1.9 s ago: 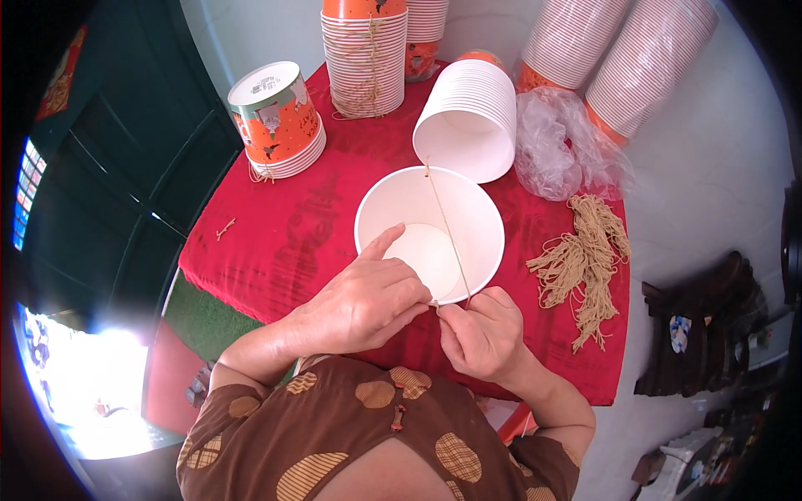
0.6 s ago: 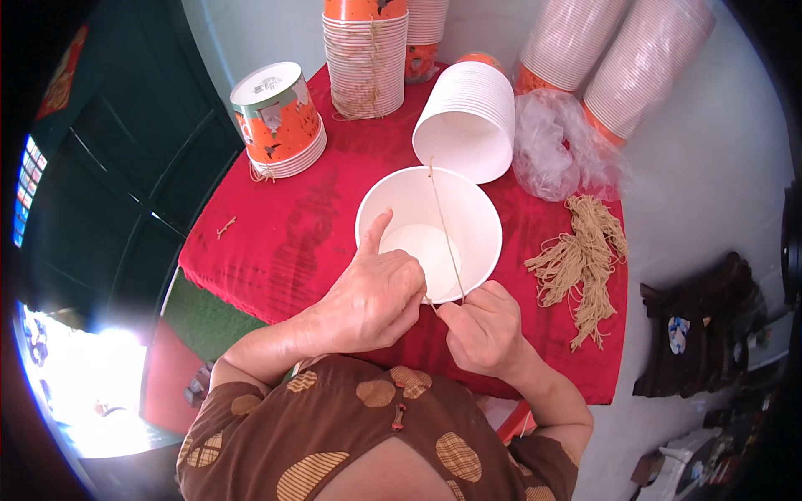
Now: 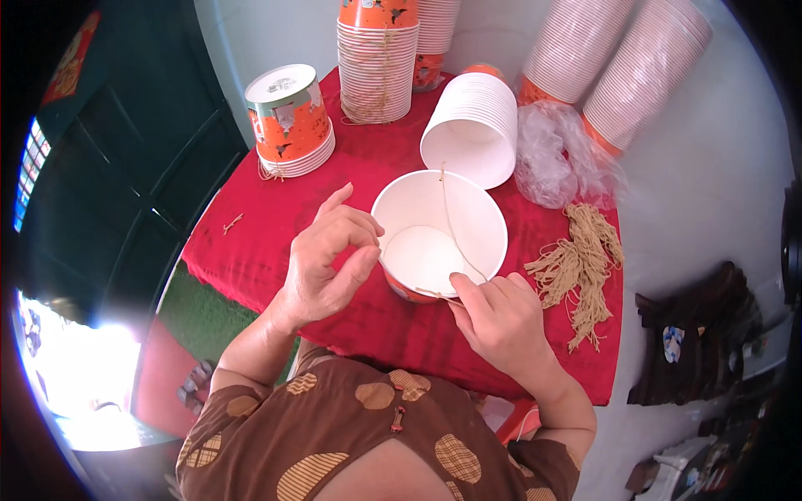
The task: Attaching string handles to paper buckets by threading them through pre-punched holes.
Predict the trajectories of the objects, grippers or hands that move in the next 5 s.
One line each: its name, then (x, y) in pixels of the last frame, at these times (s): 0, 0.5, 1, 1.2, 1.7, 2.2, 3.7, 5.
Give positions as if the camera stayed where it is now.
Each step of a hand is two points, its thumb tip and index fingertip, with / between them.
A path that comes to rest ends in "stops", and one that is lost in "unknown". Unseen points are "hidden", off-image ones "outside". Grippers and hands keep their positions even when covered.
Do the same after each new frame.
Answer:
orange Halloween paper bucket: (437, 235) (432, 207) (455, 191) (445, 197) (432, 198) (432, 196) (406, 225) (407, 254)
tan string handle: (451, 233) (484, 211) (514, 238) (503, 243) (479, 219) (479, 201) (421, 214) (469, 260)
left hand: (373, 251)/(370, 253) (340, 216)/(337, 209) (372, 240)/(373, 220) (403, 251)/(413, 228) (394, 249)/(418, 252) (356, 244)/(371, 256) (382, 299)/(380, 126) (446, 316)/(448, 250)
right hand: (462, 301)/(461, 281) (475, 268)/(486, 269) (494, 250)/(491, 259) (478, 258)/(476, 271) (466, 265)/(478, 273) (466, 275)/(470, 274) (466, 281)/(456, 257) (468, 277)/(454, 282)

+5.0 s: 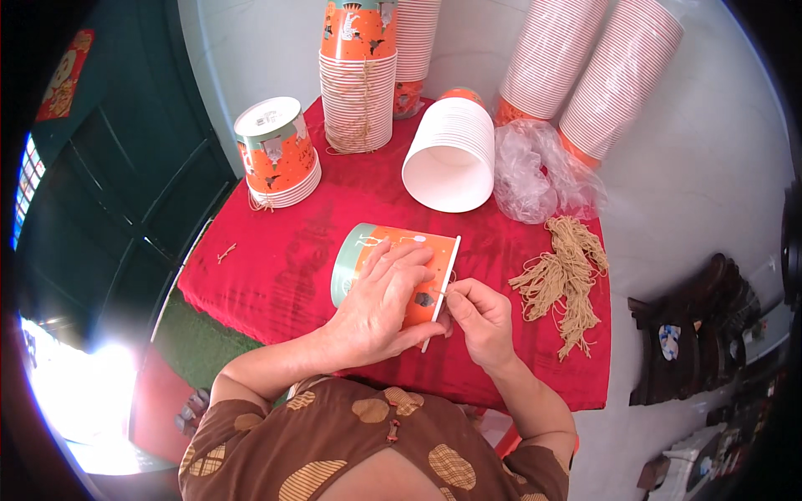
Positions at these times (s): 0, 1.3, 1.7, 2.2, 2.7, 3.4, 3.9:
orange Halloween paper bucket: (393, 276) (397, 273) (392, 264) (421, 241) (425, 224) (417, 217) (412, 217)
tan string handle: (452, 278) (433, 304) (443, 290) (437, 289) (471, 268) (470, 235) (472, 239)
left hand: (434, 332)/(431, 270) (424, 298)/(426, 297) (425, 252)/(426, 253) (413, 225)/(414, 206) (376, 223)/(374, 218) (379, 187)/(373, 200) (391, 241)/(384, 251)
right hand: (453, 294)/(439, 299) (438, 310)/(432, 312) (443, 320)/(443, 302) (424, 310)/(432, 311) (481, 279)/(485, 249) (446, 264)/(446, 265) (433, 272)/(439, 274)

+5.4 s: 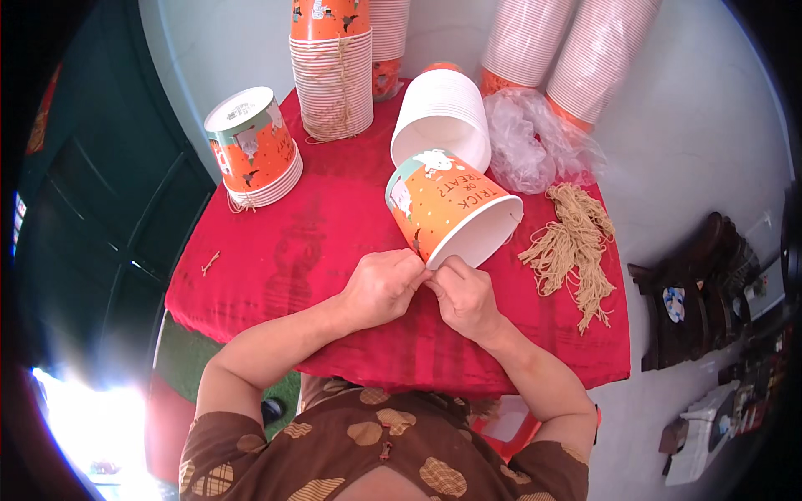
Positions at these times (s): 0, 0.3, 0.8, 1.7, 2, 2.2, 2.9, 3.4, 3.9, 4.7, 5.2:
orange Halloween paper bucket: (449, 209) (451, 210) (436, 207) (418, 193) (240, 162) (157, 152) (204, 107) (238, 111) (249, 121) (249, 128) (250, 130)
tan string handle: (432, 273) (428, 272) (479, 257) (424, 290) (295, 254) (197, 219) hidden hidden hidden hidden hidden
left hand: (426, 274)/(410, 278) (423, 270)/(411, 274) (413, 234)/(431, 233) (392, 243)/(380, 195) (245, 237)/(210, 191) (171, 198)/(135, 177) (195, 133)/(184, 119) (239, 135)/(211, 111) (249, 146)/(215, 119) (253, 152)/(216, 125) (253, 153)/(214, 127)
right hand: (429, 279)/(436, 278) (427, 281)/(438, 283) (436, 279)/(446, 286) (420, 294)/(427, 263) (439, 281)/(440, 261) (434, 280)/(431, 267) (425, 287)/(427, 289) stops

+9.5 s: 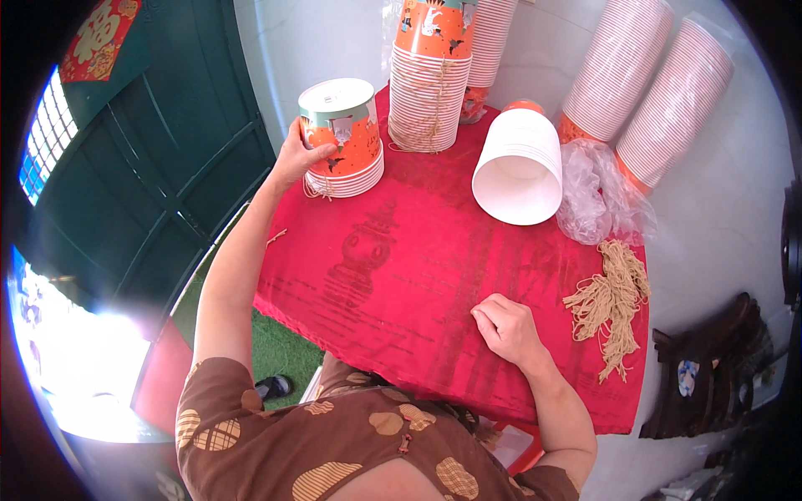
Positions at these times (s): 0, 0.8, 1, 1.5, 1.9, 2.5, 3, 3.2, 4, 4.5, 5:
orange Halloween paper bucket: (516, 189) (516, 189) (516, 189) (516, 189) (516, 189) (516, 189) (516, 189) (516, 189) (512, 186) (513, 188) (511, 210)
left hand: (337, 145)/(311, 116) (339, 148)/(318, 121) (320, 147)/(292, 131) (451, 192)/(449, 188) (455, 208)/(454, 206) (461, 217)/(461, 218) (467, 221)/(466, 223) (464, 221)/(464, 222) (465, 224)/(465, 226) (465, 224)/(464, 226) (449, 213)/(458, 208)
right hand: (477, 313)/(481, 315) (476, 312)/(479, 314) (474, 311)/(476, 312) (502, 285)/(503, 286) (514, 277)/(512, 274) (514, 283)/(511, 278) (540, 251)/(543, 243) (551, 213)/(559, 198) (558, 181)/(559, 177) (558, 187)/(559, 182) (563, 214)/(568, 212)

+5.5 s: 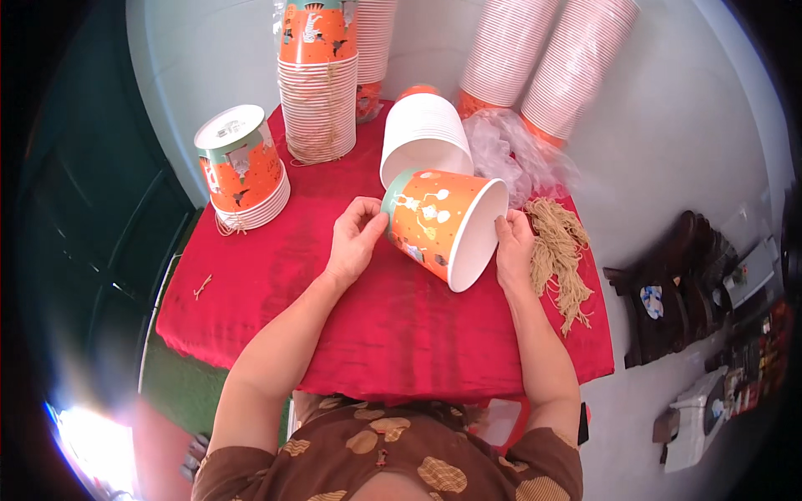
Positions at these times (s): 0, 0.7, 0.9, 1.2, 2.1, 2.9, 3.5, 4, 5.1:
orange Halloween paper bucket: (445, 225) (430, 216) (422, 211) (425, 213) (413, 205) (433, 207) (423, 200) (445, 205) (439, 231)
left hand: (381, 213)/(381, 216) (384, 218)/(378, 223) (378, 216)/(372, 222) (381, 217)/(373, 223) (365, 204)/(366, 208) (384, 220)/(379, 223) (378, 216)/(373, 223) (401, 236)/(394, 234) (412, 274)/(396, 227)
right hand: (498, 216)/(496, 215) (492, 226)/(478, 227) (480, 233)/(471, 231) (470, 240)/(464, 234) (454, 254)/(457, 248) (458, 251)/(456, 242) (455, 252)/(457, 245) (476, 241)/(473, 230) (512, 226)/(504, 203)

